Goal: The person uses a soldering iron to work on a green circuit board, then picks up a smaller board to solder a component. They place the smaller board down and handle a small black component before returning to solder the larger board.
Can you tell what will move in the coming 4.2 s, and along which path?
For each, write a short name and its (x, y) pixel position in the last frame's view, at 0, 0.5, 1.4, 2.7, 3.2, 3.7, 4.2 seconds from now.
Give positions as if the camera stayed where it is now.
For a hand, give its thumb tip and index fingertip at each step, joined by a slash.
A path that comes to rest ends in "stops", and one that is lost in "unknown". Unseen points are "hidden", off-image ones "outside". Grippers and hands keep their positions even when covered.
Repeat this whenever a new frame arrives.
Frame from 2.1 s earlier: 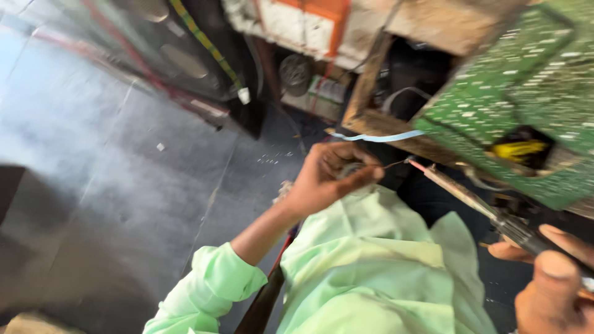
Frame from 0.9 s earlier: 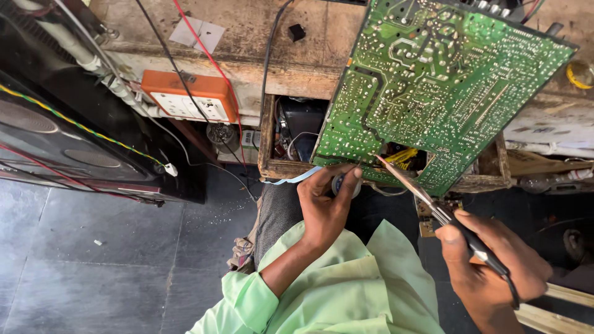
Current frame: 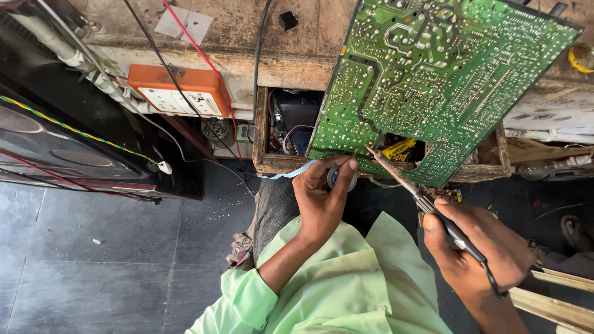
soldering iron with black handle: (428, 206) (421, 201) (407, 204) (421, 209) (425, 209) (426, 206) (423, 202)
right hand: (429, 211)/(444, 195) (420, 212)/(433, 191) (402, 216)/(423, 197) (421, 222)/(441, 205) (426, 220)/(445, 205) (424, 217)/(445, 199) (420, 213)/(442, 191)

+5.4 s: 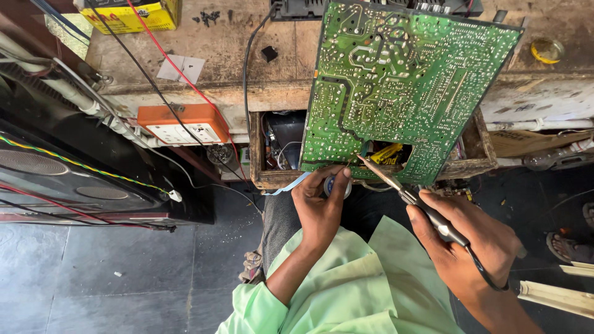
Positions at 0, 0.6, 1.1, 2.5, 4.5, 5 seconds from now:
left hand: (346, 173)/(345, 169) (348, 173)/(347, 171) (346, 171)/(345, 169) (348, 172)/(348, 170) (234, 117)/(228, 116) (269, 188)/(262, 188)

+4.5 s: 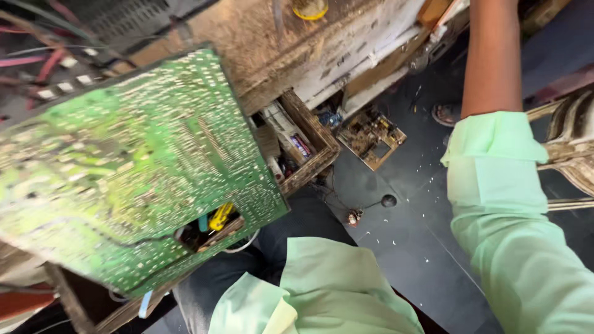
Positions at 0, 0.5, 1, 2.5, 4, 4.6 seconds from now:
smaller dark green circuit board: hidden (322, 149) (324, 155) (437, 219) (378, 207) (353, 212)
left hand: (36, 265)/(33, 264) (162, 277)/(158, 279) (207, 257)/(202, 254) (325, 192)/(361, 188) (310, 210)/(324, 197) (287, 213)/(308, 202)

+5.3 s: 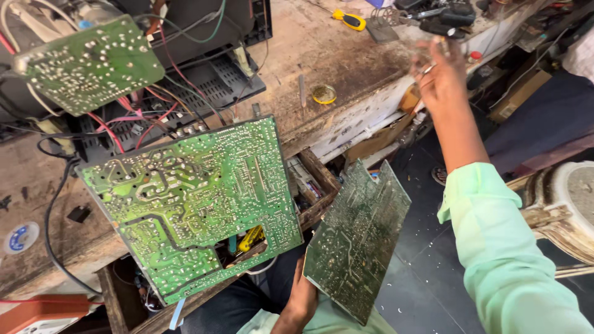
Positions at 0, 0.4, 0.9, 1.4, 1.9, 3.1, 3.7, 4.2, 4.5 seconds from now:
soldering iron with black handle: (431, 13) (456, 26) (376, 90) (373, 98) (410, 269) (399, 277) (398, 275) (394, 277) (393, 278)
smaller dark green circuit board: (358, 238) (362, 243) (362, 242) (363, 238) (362, 225) stops
left hand: (311, 261)/(316, 250) (322, 273)/(328, 253) (323, 260)/(339, 252) (324, 266)/(330, 247) (315, 257)/(321, 243) (311, 256)/(316, 244) (309, 255)/(315, 244) (309, 254)/(313, 244) (314, 255)/(317, 247)
right hand: (435, 40)/(440, 39) (492, 38)/(490, 43) (397, 83)/(397, 91) (399, 99)/(404, 100) (447, 272)/(429, 263) (426, 292)/(412, 276) (427, 290)/(412, 274) (422, 293)/(408, 277) (422, 295)/(408, 279)

